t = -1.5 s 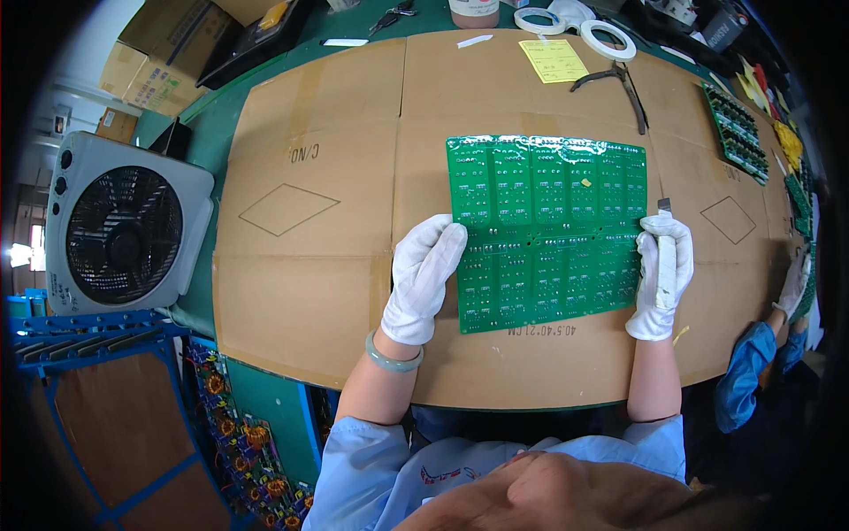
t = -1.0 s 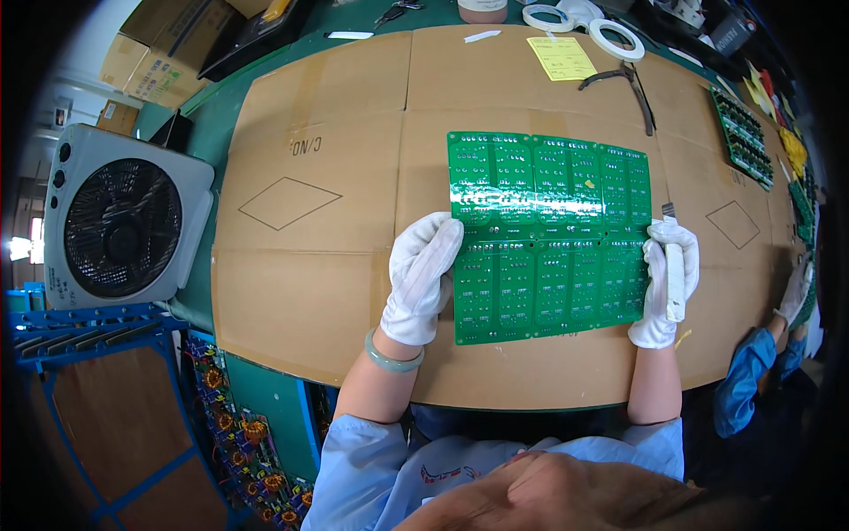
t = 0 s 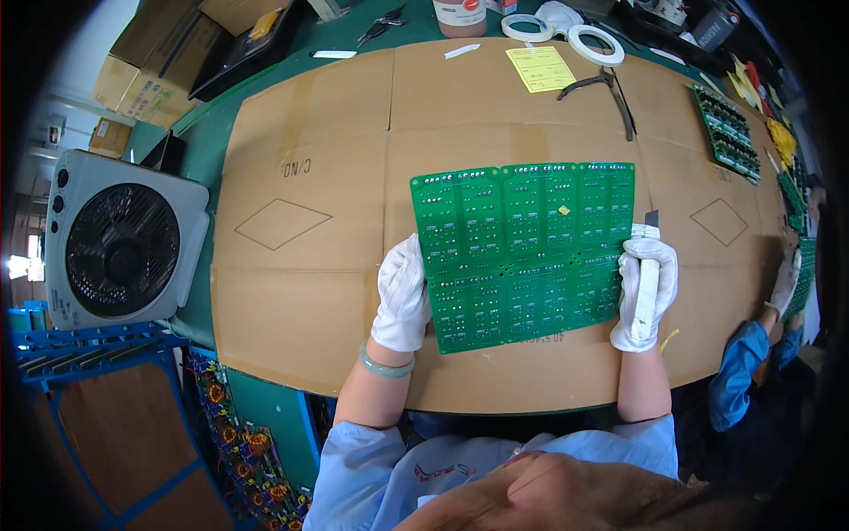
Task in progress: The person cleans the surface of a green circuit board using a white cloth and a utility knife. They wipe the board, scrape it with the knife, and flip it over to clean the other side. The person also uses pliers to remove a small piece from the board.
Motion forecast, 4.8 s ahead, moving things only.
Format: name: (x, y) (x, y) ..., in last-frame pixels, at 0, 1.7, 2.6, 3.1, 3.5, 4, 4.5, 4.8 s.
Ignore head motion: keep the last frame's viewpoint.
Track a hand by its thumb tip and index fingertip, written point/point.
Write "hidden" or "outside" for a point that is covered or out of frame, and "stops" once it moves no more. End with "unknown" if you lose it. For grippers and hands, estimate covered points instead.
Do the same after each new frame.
green circuit board: (527, 258) (500, 246) (497, 239) (500, 234) (499, 238) (498, 242) (495, 246) (496, 263)
white utility knife: (647, 279) (608, 269) hidden hidden (569, 287) stops
dark-handled cutting pliers: (606, 86) (606, 86) (603, 84) (614, 118) (593, 117) (592, 125) (608, 143) (556, 247)
left hand: (418, 240)/(452, 229) (399, 211)/(452, 195) (374, 206)/(445, 186) (378, 204)/(440, 185) unknown
right hand: (627, 252)/(636, 249) (634, 238)/(631, 212) (594, 108)/(599, 85) (633, 133)/(636, 106) (589, 155)/(625, 115) (600, 153)/(614, 119) (630, 169)/(622, 137) (615, 259)/(591, 216)

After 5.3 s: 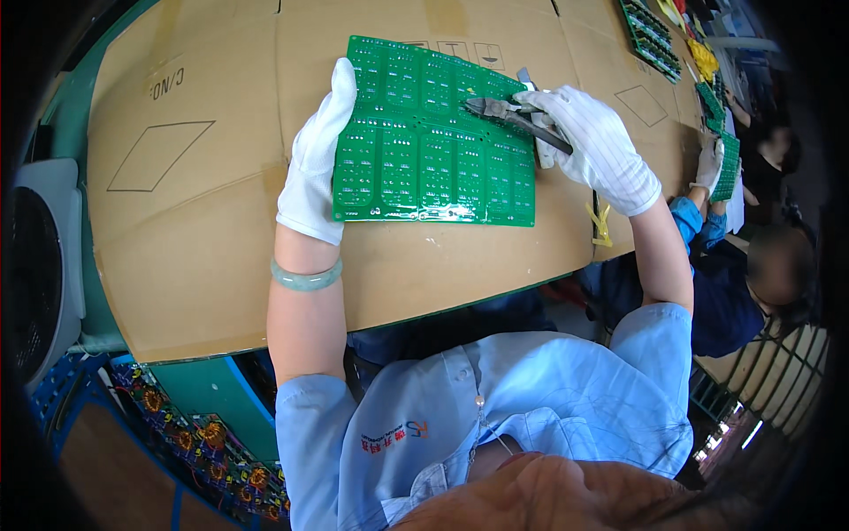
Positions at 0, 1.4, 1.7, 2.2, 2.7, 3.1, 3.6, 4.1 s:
dark-handled cutting pliers: (508, 115) (503, 115) (501, 115) (500, 115) (502, 115) (558, 52) (547, 47) (547, 47)
left hand: (342, 61)/(398, 74) (343, 64)/(394, 73) (342, 65)/(394, 74) (340, 60)/(392, 74) (349, 60)/(397, 68) (346, 60)/(396, 71) (344, 66)/(388, 73) (301, 60)/(392, 61)
right hand: (550, 135)/(530, 100) (551, 130)/(519, 95) (549, 128)/(522, 99) (548, 130)/(521, 99) (549, 130)/(521, 101) (559, 80)/(560, 54) (574, 99)/(567, 64) (533, 192)/(538, 143)

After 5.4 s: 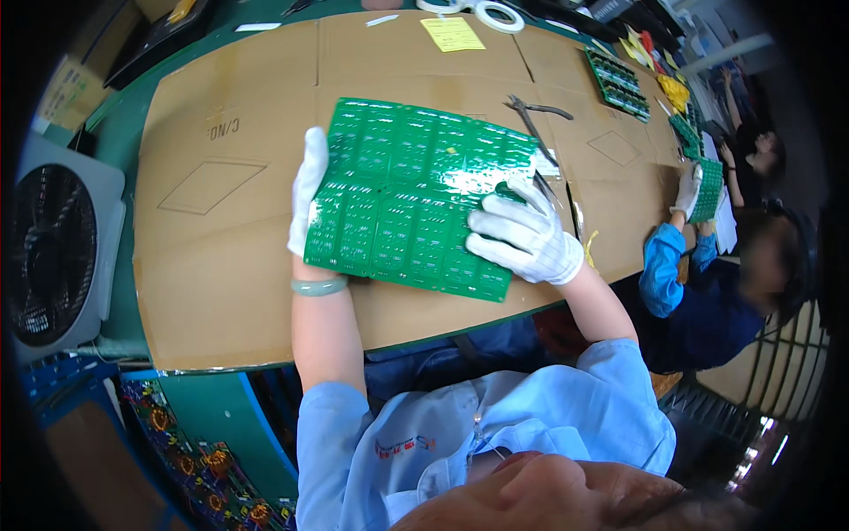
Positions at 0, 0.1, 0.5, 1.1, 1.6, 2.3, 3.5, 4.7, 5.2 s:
green circuit board: (422, 194) (423, 193) (409, 171) (433, 173) (442, 174) (455, 176) (455, 178) (475, 171) (465, 185)
white utility knife: hidden hidden (517, 160) (535, 126) (565, 137) (564, 162) (555, 151) (568, 155) (554, 150)
left hand: (307, 130)/(375, 129) (313, 134)/(369, 131) (315, 126)/(361, 118) (312, 134)/(368, 120) (327, 136)/(385, 124) (351, 139)/(396, 138) (376, 147)/(401, 140) (422, 178)/(427, 135) (399, 159)/(412, 149)
right hand: (496, 244)/(477, 233) (511, 218)/(500, 201) (518, 173)/(527, 168) (539, 126)/(534, 103) (545, 134)/(544, 105) (536, 136)/(535, 112) (534, 140)/(537, 114) (550, 141)/(562, 115) (535, 137)/(540, 113)

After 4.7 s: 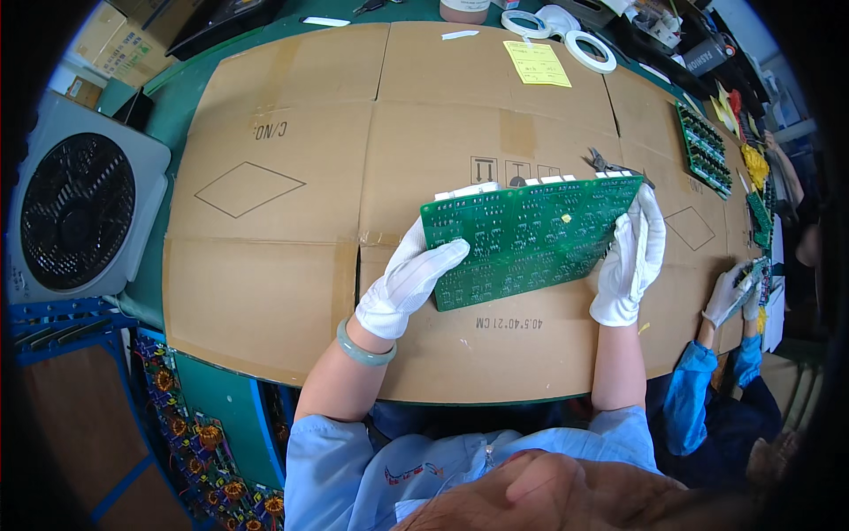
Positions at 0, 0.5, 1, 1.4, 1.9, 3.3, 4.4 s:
green circuit board: (531, 242) (516, 253) (511, 249) (506, 248) (514, 248) (478, 244) (457, 242)
white utility knife: (639, 239) (625, 229) (614, 230) (605, 229) (577, 211) (578, 201) (627, 211)
left hand: (465, 245)/(483, 191) (447, 210)/(466, 199) (441, 210)/(463, 197) (432, 209)/(459, 198) (430, 196)/(469, 190) (457, 194)/(478, 192) (428, 189)/(457, 187)
right hand: (624, 219)/(643, 189) (608, 210)/(620, 181) (601, 210)/(608, 184) (593, 209)/(598, 181) (576, 205)/(581, 180) (577, 199)/(596, 172) (631, 192)/(628, 191)

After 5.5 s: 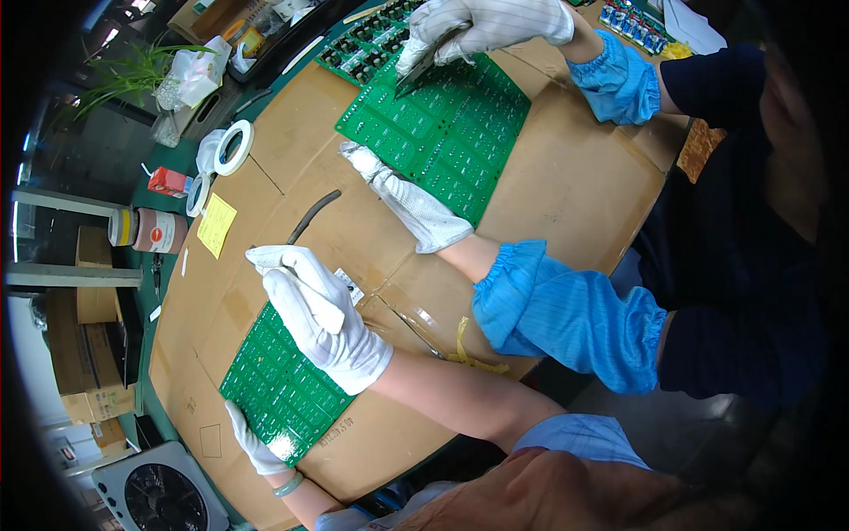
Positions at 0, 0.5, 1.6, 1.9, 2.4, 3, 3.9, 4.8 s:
white utility knife: (305, 295) (305, 286) (298, 226) (296, 218) (305, 209) (278, 221) (338, 210) (363, 181)
right hand: (274, 281)/(265, 257) (277, 273)/(267, 258) (265, 269)/(282, 224) (257, 281)/(294, 207) (248, 298)/(308, 196) (241, 319)/(278, 209) (261, 280)/(285, 222) (285, 229)/(328, 195)

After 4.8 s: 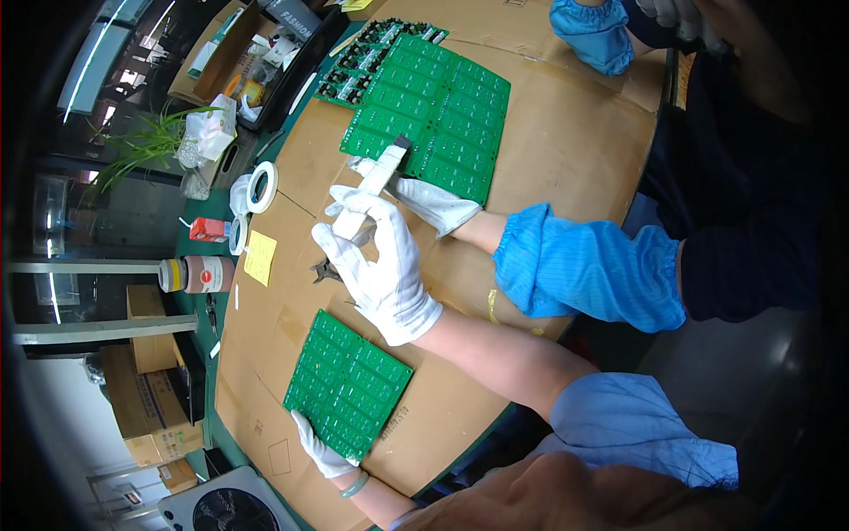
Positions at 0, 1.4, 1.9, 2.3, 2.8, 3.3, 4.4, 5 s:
white utility knife: (371, 187) (356, 195) (300, 307) (307, 295) (312, 296) (319, 287) (313, 263) (324, 226)
right hand: (316, 239)/(345, 204) (305, 260)/(324, 214) (290, 326)/(300, 299) (302, 311)/(318, 291) (313, 300)/(328, 288) (309, 298)/(317, 280) (307, 300)/(309, 269) (300, 280)/(308, 258)

